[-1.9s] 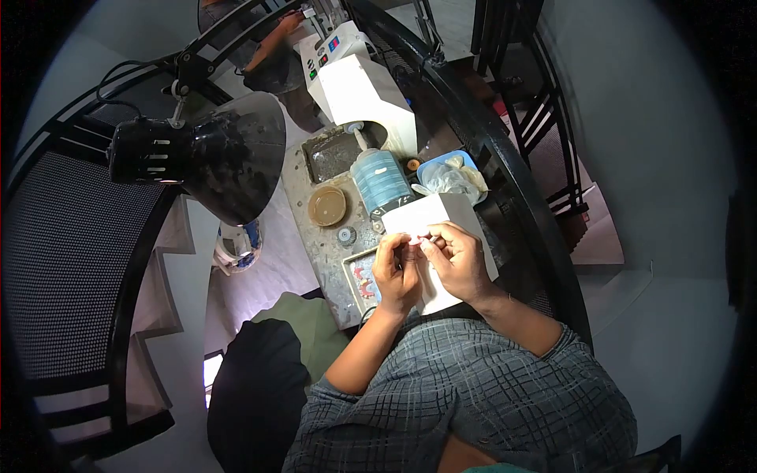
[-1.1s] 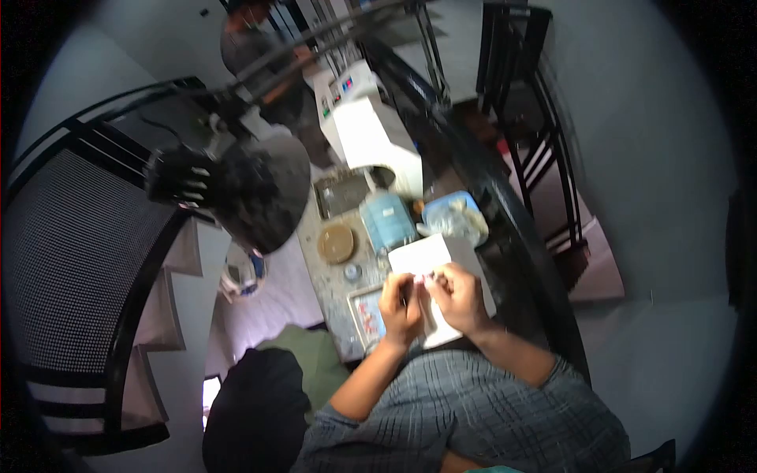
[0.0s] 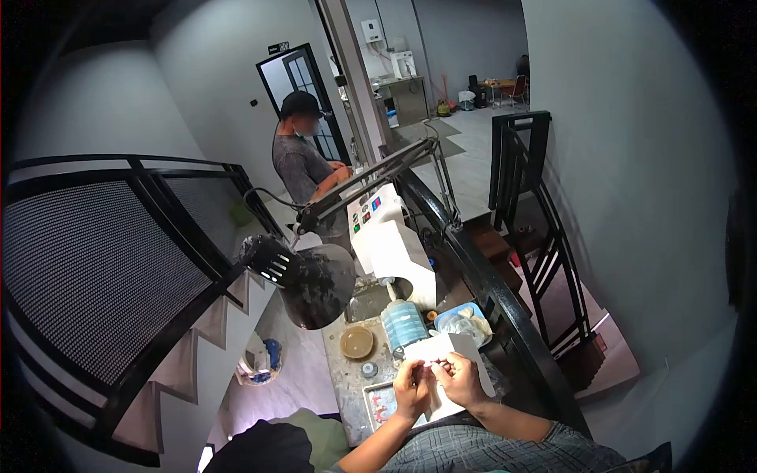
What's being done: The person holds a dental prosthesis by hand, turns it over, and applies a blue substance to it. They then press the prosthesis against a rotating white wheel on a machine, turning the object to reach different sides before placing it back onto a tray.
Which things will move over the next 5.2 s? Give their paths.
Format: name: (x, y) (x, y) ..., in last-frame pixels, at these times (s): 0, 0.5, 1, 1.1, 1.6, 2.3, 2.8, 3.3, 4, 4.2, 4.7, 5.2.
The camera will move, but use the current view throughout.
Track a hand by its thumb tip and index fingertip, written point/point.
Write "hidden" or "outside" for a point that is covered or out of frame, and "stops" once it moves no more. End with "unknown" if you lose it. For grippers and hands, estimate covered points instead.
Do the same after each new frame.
right hand: (435, 364)/(436, 361) (435, 364)/(436, 363) (558, 304)/(540, 255) (679, 338)/(658, 224) unknown

